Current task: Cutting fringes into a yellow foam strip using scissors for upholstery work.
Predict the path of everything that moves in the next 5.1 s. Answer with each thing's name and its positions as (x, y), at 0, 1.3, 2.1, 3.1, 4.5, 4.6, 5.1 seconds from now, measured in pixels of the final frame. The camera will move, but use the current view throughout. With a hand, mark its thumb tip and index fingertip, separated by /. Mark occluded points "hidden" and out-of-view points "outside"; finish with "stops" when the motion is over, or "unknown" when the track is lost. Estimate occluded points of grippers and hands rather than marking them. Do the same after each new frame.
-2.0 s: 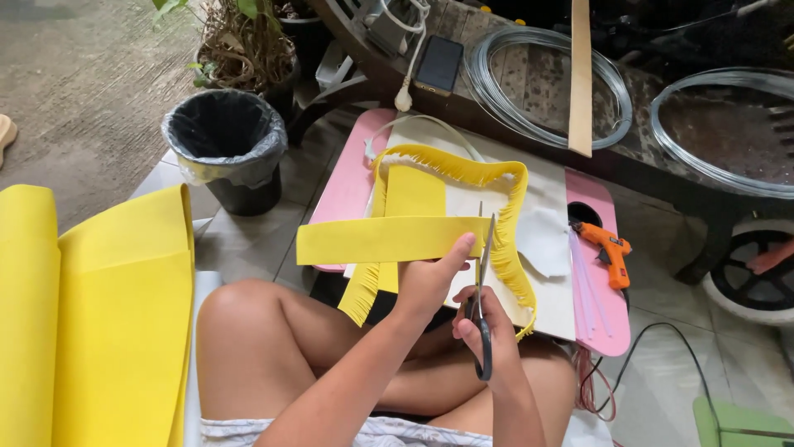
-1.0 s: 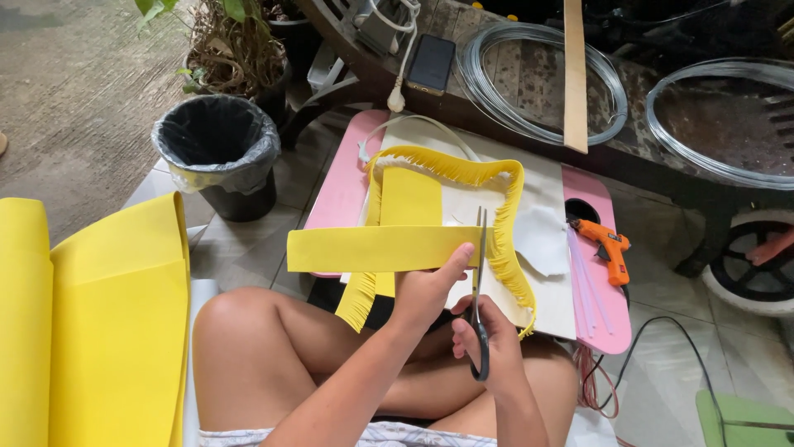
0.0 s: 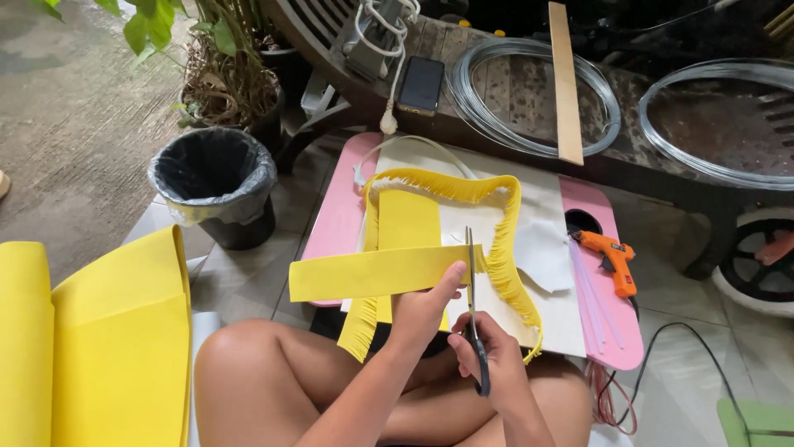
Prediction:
black-handled scissors: (473, 315) (489, 335) (509, 396) (512, 415) (523, 380) (522, 381) (527, 373)
short yellow foam strip with partly fringed end: (386, 272) (385, 302) (385, 363) (391, 382) (441, 314) (432, 316) (441, 309)
left hand: (459, 268)/(456, 269) (480, 303)/(473, 302) (494, 369)/(488, 351) (498, 392)/(496, 372) outside outside outside/(460, 423)
right hand: (454, 339)/(455, 329) (468, 365)/(469, 353) (493, 444)/(481, 395) outside/(485, 415) (496, 414)/(497, 395) (497, 414)/(498, 395) (502, 406)/(502, 388)

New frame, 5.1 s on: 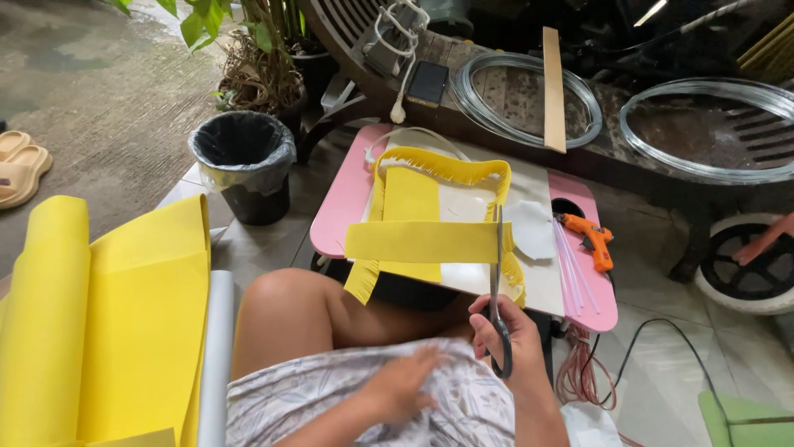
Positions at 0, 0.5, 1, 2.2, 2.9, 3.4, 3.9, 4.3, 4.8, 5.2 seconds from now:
black-handled scissors: (495, 294) (464, 282) (451, 284) (452, 279) (450, 278) (449, 281) stops
short yellow foam strip with partly fringed end: (427, 242) (401, 232) (390, 234) (385, 234) (384, 236) (381, 236) (383, 235) (380, 239) stops
left hand: (427, 403)/(441, 358) (447, 259)/(436, 238) (437, 231)/(437, 234) (439, 231)/(436, 235) (436, 231)/(433, 235) (435, 231)/(432, 234) (436, 231)/(433, 235) (436, 234)/(433, 238) (433, 234)/(428, 237) (434, 237)/(431, 243)
right hand: (474, 320)/(475, 310) (450, 306)/(448, 298) (436, 304)/(437, 299) (434, 300)/(438, 292) (433, 295)/(433, 289) (432, 303)/(436, 296) (432, 297)/(433, 291) (431, 304)/(435, 298) stops

